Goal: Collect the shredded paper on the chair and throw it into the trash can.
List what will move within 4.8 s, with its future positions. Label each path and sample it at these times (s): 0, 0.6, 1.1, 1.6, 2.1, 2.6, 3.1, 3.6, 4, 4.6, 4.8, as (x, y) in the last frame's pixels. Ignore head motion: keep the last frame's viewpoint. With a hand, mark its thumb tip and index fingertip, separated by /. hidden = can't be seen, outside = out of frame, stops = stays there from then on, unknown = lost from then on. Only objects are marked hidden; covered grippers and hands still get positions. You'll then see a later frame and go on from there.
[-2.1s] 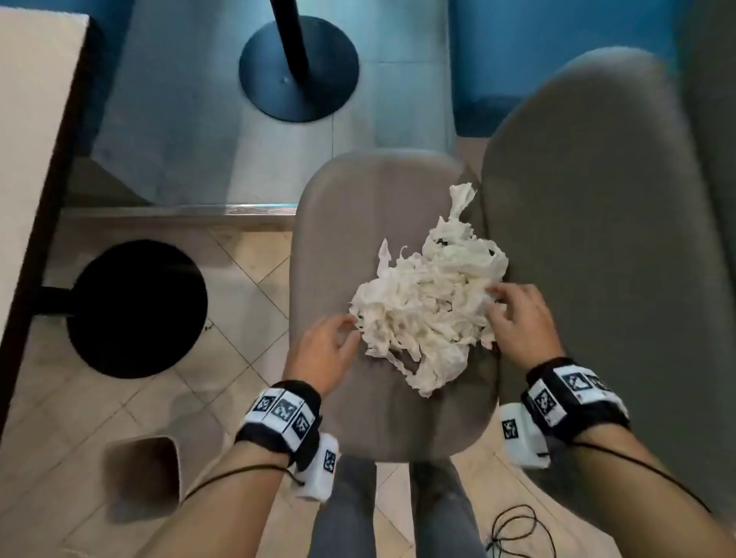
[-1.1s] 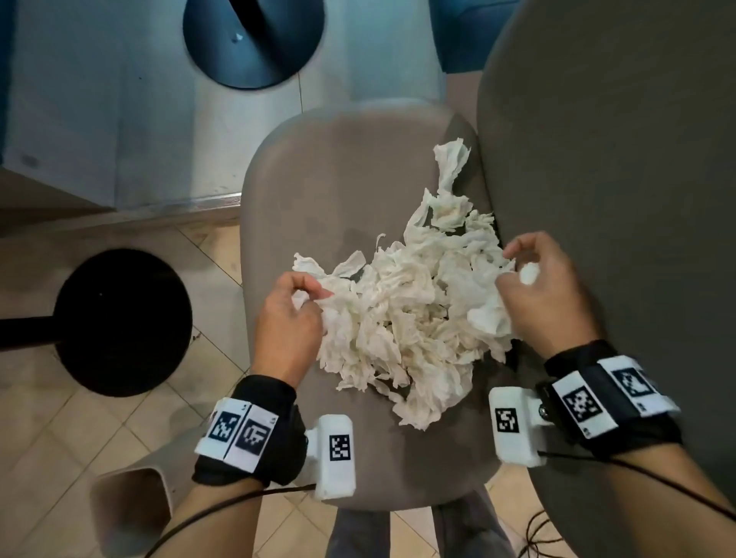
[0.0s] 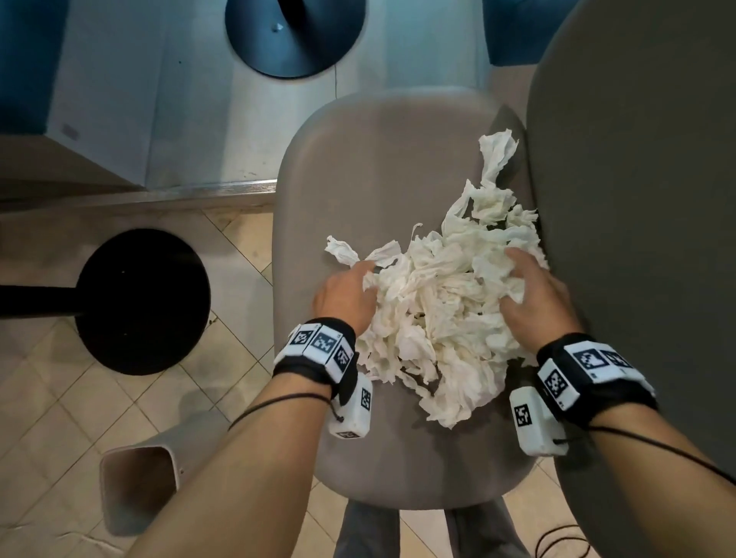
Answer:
handful of white shredded paper: (368, 282) (320, 305) (317, 370) (323, 455) (201, 546) outside outside (128, 518) (116, 554) hidden hidden
handful of white shredded paper: (508, 285) (548, 334) (526, 356) (501, 403) (454, 450) (286, 547) (185, 477) (179, 434) (190, 450) stops
left hand: (371, 282)/(374, 263) (340, 292)/(347, 304) (330, 305)/(322, 331) (325, 388)/(338, 382) outside outside outside (145, 513)/(129, 503) outside unknown
right hand: (506, 300)/(503, 251) (554, 314)/(569, 320) (515, 338)/(496, 320) (460, 353)/(466, 401) (320, 480)/(351, 474) outside outside (123, 515)/(118, 491) (168, 534)/(169, 515) unknown

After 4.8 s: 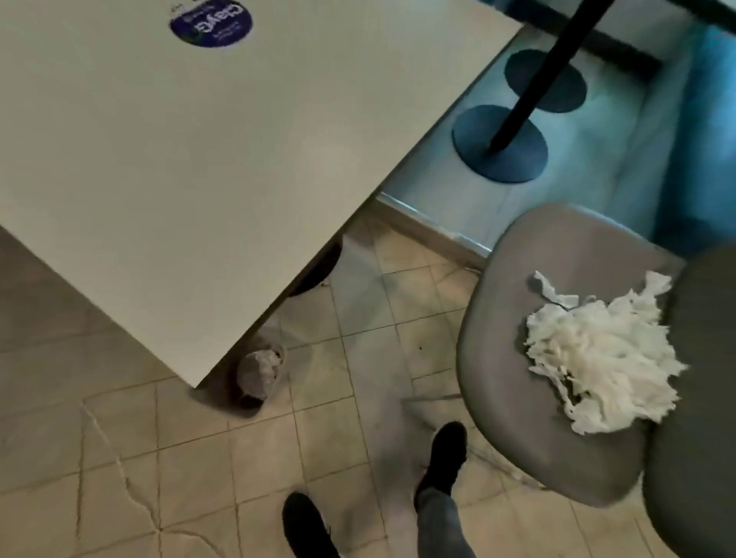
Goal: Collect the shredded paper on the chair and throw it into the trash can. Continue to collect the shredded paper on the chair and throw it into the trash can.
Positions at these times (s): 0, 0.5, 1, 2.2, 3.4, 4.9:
handful of white shredded paper: hidden hidden hidden (668, 303) (659, 297) (628, 378)
handful of white shredded paper: hidden hidden hidden (705, 379) (634, 366) (707, 367)

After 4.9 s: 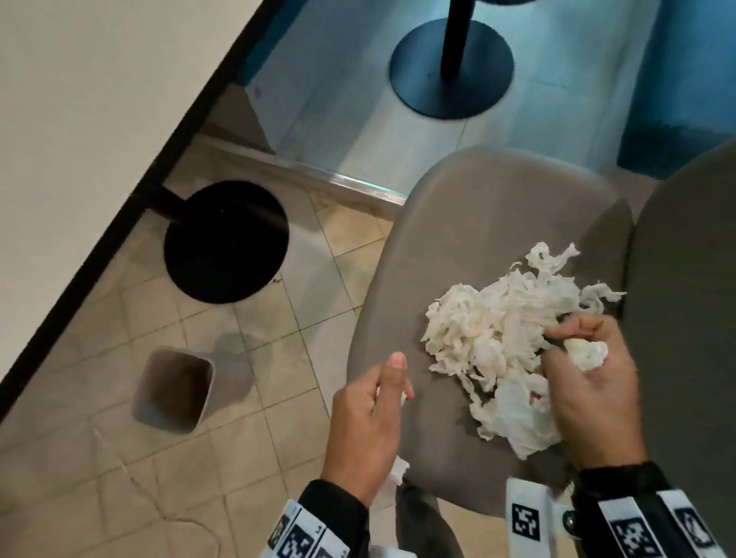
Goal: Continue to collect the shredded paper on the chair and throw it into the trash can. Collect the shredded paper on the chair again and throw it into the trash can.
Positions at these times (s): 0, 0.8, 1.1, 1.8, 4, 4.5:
handful of white shredded paper: (398, 431) outside outside (166, 409) hidden hidden
handful of white shredded paper: (552, 385) outside (90, 502) (163, 398) hidden hidden
left hand: (401, 355)/(404, 408) outside outside (178, 420)/(157, 404) unknown
right hand: (549, 355)/(555, 337) (53, 548)/(82, 545) (89, 500)/(72, 483) (161, 411)/(158, 382) unknown

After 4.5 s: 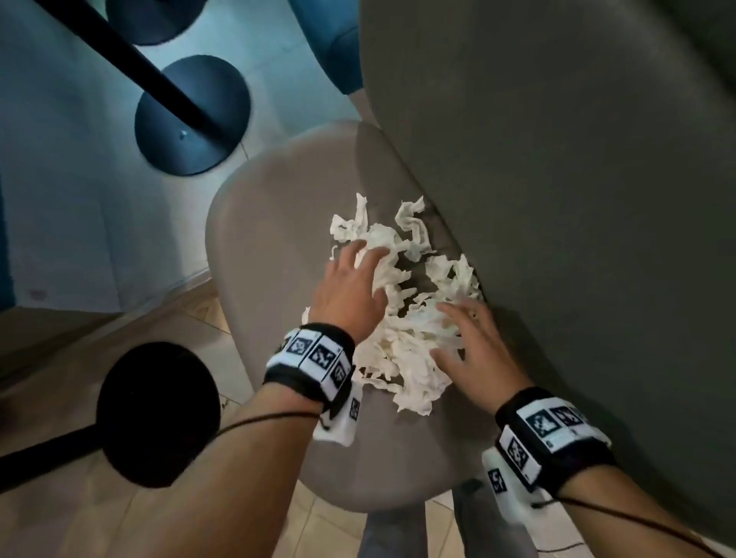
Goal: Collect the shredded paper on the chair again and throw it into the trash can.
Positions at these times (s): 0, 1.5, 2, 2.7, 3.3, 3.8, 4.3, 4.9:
handful of white shredded paper: (366, 239) (331, 228) (346, 248) (417, 224) (366, 280) (299, 501) outside outside
handful of white shredded paper: (453, 288) (448, 268) (443, 279) (475, 327) (476, 337) (420, 422) outside outside
left hand: (383, 290)/(386, 250) (357, 239)/(344, 219) (355, 245)/(359, 244) (425, 240)/(417, 233) (391, 279)/(375, 262) (283, 472)/(282, 456) outside outside
right hand: (432, 352)/(434, 307) (439, 236)/(429, 281) (448, 292)/(445, 262) (469, 329)/(472, 323) (432, 310)/(449, 300) (371, 412)/(362, 430) outside outside

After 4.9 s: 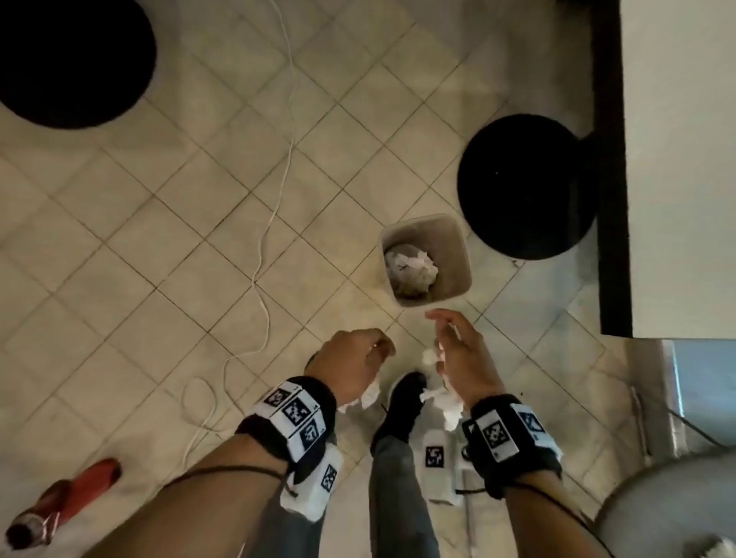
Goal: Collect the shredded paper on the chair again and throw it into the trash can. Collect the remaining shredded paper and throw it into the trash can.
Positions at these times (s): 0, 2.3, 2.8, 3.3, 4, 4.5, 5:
handful of white shredded paper: (444, 391) (416, 271) stops

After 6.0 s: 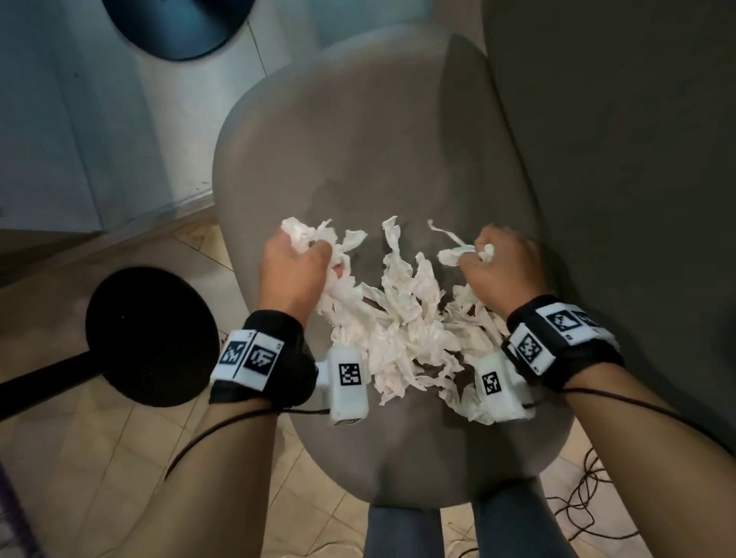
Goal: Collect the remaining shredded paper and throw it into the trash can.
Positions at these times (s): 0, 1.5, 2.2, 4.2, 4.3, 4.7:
handful of white shredded paper: (311, 238) (331, 538) outside (233, 480) stops
handful of white shredded paper: (466, 253) (460, 365) outside (239, 488) stops
left hand: (323, 247)/(325, 241) outside outside unknown
right hand: (471, 253)/(476, 260) (370, 388)/(394, 417) outside unknown

